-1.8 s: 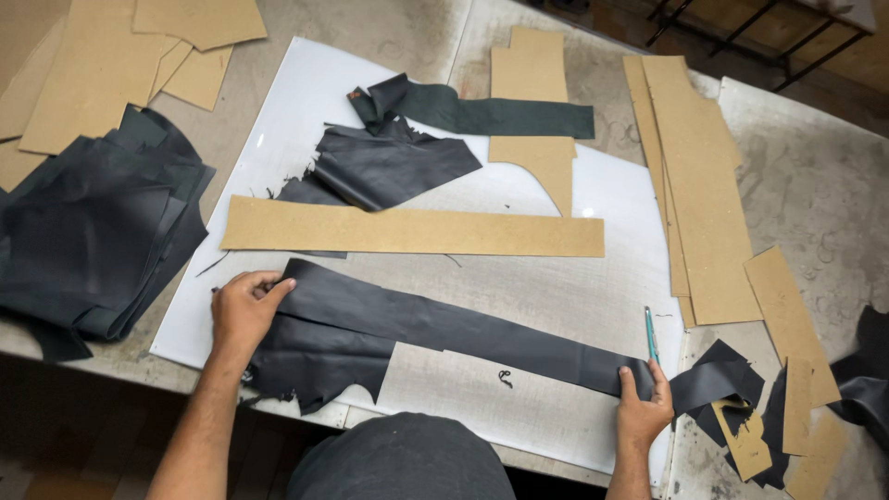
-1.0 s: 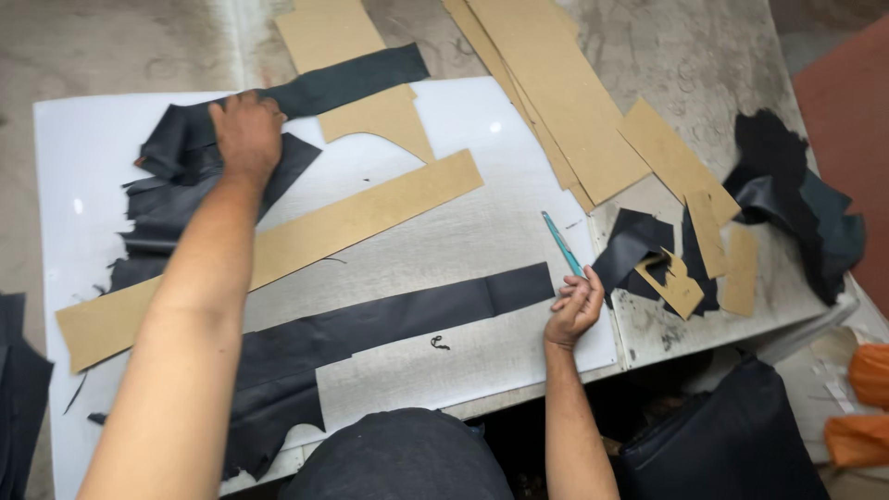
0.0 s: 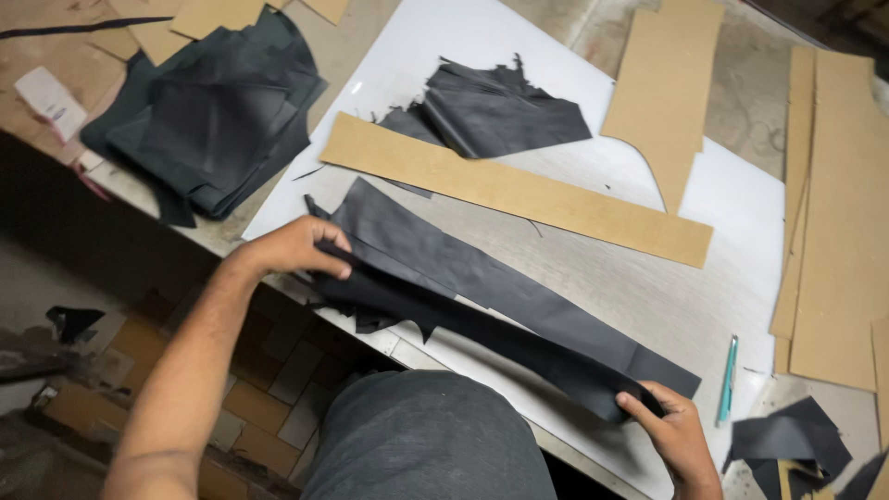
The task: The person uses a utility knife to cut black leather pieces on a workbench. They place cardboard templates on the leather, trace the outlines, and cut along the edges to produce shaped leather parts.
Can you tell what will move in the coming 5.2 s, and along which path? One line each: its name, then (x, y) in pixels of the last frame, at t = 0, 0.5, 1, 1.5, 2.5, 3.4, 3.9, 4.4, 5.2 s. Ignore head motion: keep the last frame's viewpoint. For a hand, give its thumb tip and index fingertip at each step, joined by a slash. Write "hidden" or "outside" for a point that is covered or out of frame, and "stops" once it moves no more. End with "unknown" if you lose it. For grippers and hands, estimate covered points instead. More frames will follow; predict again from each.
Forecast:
long leather strip with dark green back: (479, 331) (512, 297) (511, 297) (509, 284) (494, 284) (513, 289) (517, 289) (621, 338) (185, 138)
left hand: (346, 276)/(350, 259) (335, 244)/(353, 224) (362, 211)/(344, 194) (364, 200)/(336, 195) (319, 193)/(321, 192) (333, 192)/(329, 194) (323, 190)/(322, 194) (572, 306)/(571, 277) (234, 157)/(178, 125)
right hand: (620, 397)/(619, 392) (676, 411)/(696, 399) (687, 404)/(685, 397) (666, 394)/(707, 388) (697, 417)/(680, 393) (681, 422)/(670, 396) (679, 417)/(667, 390) (676, 417)/(668, 393) (680, 365)/(688, 349)

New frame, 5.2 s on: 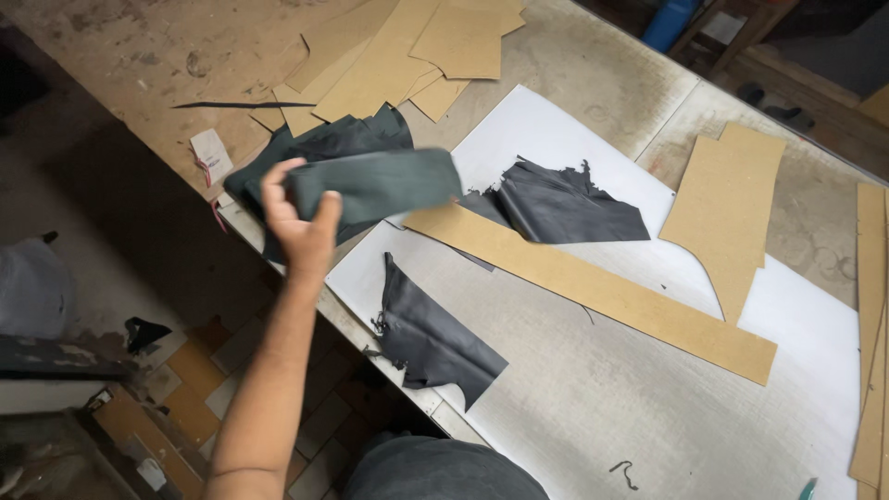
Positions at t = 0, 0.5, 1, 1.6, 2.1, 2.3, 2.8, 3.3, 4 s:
long leather strip with dark green back: (375, 185) (279, 120) stops
teal utility knife: (807, 490) (738, 483) outside (620, 400) (500, 349) (618, 374) (670, 424) outside outside
long tapered cardboard template: (583, 285) (583, 285) (611, 260) (339, 56) (339, 56) (339, 56) hidden hidden hidden
ragged black leather scrap with hole: (433, 340) (433, 340) (433, 340) (433, 340) (443, 346) (530, 372) (572, 393) (695, 432) (577, 363)
small curled black leather scrap: outside outside outside outside outside outside outside outside (813, 433)
left hand: (336, 199)/(305, 168) (382, 216)/(374, 187) (455, 221)/(432, 196) (318, 104)/(286, 51) (362, 213)/(325, 167) (353, 192)/(320, 149) (545, 386)/(575, 348) (616, 377)/(612, 370) (507, 349)/(508, 322)
right hand: (704, 475)/(713, 461) (709, 478)/(720, 470) (723, 477)/(735, 474) (614, 410)/(609, 396) (510, 375)/(520, 371) (587, 393)/(597, 392) (581, 429)/(586, 419) outside/(744, 488) (755, 457)/(787, 448)

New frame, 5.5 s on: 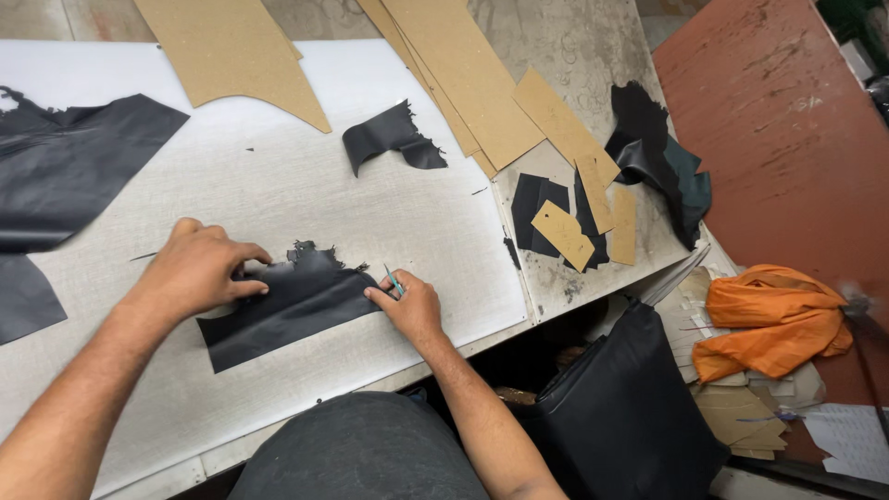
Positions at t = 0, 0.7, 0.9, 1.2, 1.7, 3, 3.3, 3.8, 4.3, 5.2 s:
teal utility knife: (394, 282) (561, 261) (552, 251) (605, 270) (374, 300) (240, 326) (202, 289) (225, 310) (284, 284) (349, 303)
ragged black leather scrap with hole: (289, 306) (252, 275) stops
small cardboard template with hole: (563, 235) (563, 235) (522, 225) (569, 230) (282, 327) (245, 342) stops
left hand: (260, 295)/(259, 267) (367, 362)/(342, 298) (371, 373)/(352, 310) (271, 371)/(239, 331) (252, 370)/(244, 350) (335, 359)/(299, 332) (343, 356)/(307, 328) (348, 360)/(308, 330) (345, 362)/(303, 330) (336, 377)/(328, 320)
right hand: (367, 296)/(384, 297) (545, 259)/(547, 246) (533, 258)/(562, 239) (572, 251)/(586, 251) (346, 308)/(348, 288) (256, 326)/(236, 320) (245, 348)/(223, 360) (240, 312)/(215, 312) (299, 278)/(282, 274) (348, 317)/(348, 302)

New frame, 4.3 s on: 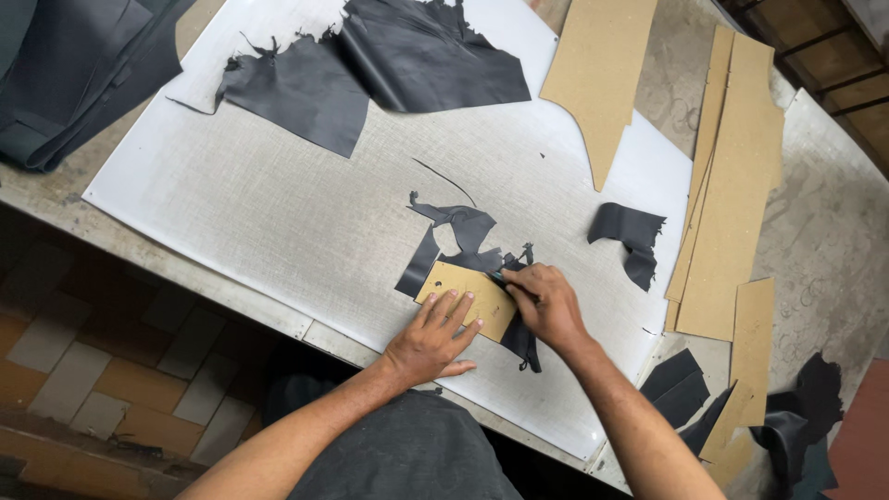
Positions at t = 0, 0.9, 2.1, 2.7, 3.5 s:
teal utility knife: (501, 279) (516, 333) (712, 469) (708, 442) (715, 498)
small curled black leather scrap: (629, 236) (629, 236) (629, 236) (629, 236) (641, 303)
small cardboard template with hole: (468, 299) (468, 299) (530, 378) (710, 482) (703, 421)
stack of small black leather cutouts: (675, 387) (675, 387) (698, 432) (699, 415) (685, 430)
left hand: (473, 369)/(475, 319) (458, 373)/(497, 331) (515, 395)/(517, 363) (721, 485)/(725, 462) (660, 306)/(645, 298)
right hand: (515, 287)/(508, 272) (506, 342)/(516, 332) (693, 445)/(714, 460) (700, 440)/(684, 420) (705, 482)/(727, 493)

